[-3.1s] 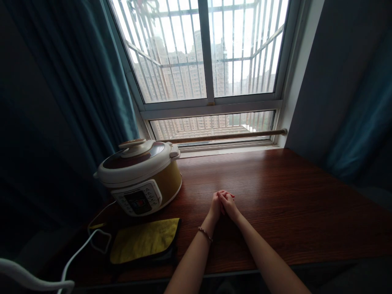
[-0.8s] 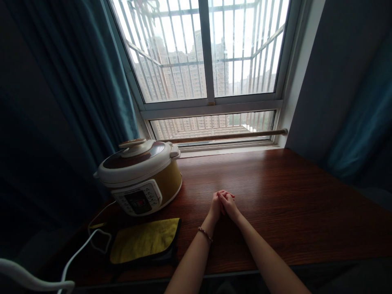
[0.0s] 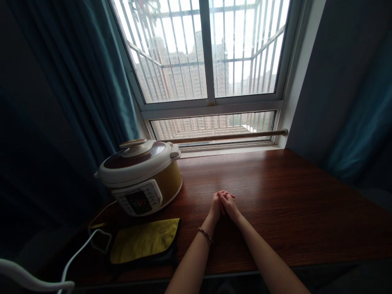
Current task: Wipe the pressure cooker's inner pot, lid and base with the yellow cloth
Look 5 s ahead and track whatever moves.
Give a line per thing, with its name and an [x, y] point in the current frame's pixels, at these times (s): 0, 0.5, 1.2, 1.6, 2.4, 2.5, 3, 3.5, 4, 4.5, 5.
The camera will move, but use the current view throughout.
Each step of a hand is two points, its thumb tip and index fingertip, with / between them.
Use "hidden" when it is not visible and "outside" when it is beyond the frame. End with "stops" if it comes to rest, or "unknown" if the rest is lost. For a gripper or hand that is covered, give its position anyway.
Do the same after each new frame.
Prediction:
yellow cloth with dark edging: [146, 241] [146, 241] [146, 241] [146, 241] [146, 241] [146, 241] [146, 241] [146, 241] [181, 232] [213, 229] [214, 230]
left hand: [226, 192]/[233, 197] [226, 192]/[233, 197] [227, 193]/[233, 197] [227, 193]/[233, 197] [226, 193]/[233, 197] [226, 193]/[233, 197] [226, 192]/[233, 197] [195, 212]/[192, 206] [212, 247]/[205, 237] [208, 239]/[205, 221] [211, 249]/[205, 223]
right hand: [218, 193]/[221, 206] [218, 193]/[221, 206] [218, 193]/[221, 206] [218, 193]/[221, 206] [218, 193]/[221, 206] [218, 193]/[221, 206] [218, 193]/[221, 206] [219, 191]/[218, 207] [216, 194]/[217, 208] [216, 197]/[222, 206] [206, 223]/[209, 223]

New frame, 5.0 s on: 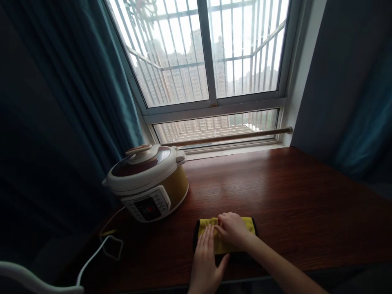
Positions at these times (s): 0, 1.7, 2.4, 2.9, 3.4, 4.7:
yellow cloth with dark edging: [225, 234] hidden [234, 168] [255, 160] hidden [265, 206]
gold and white pressure cooker body: [152, 199] hidden [202, 193] [224, 183] stops
round pressure cooker lid: [143, 166] hidden [196, 157] [221, 150] stops

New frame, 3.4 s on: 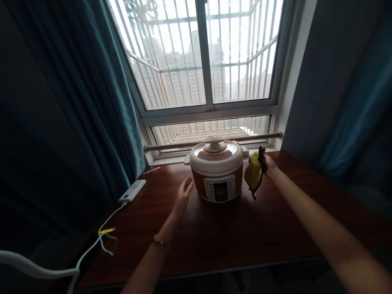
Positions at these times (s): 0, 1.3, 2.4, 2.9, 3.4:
yellow cloth with dark edging: hidden [252, 206] [249, 155] stops
left hand: [194, 185]/[192, 180] [203, 192]/[202, 180] [224, 137]/[219, 139] stops

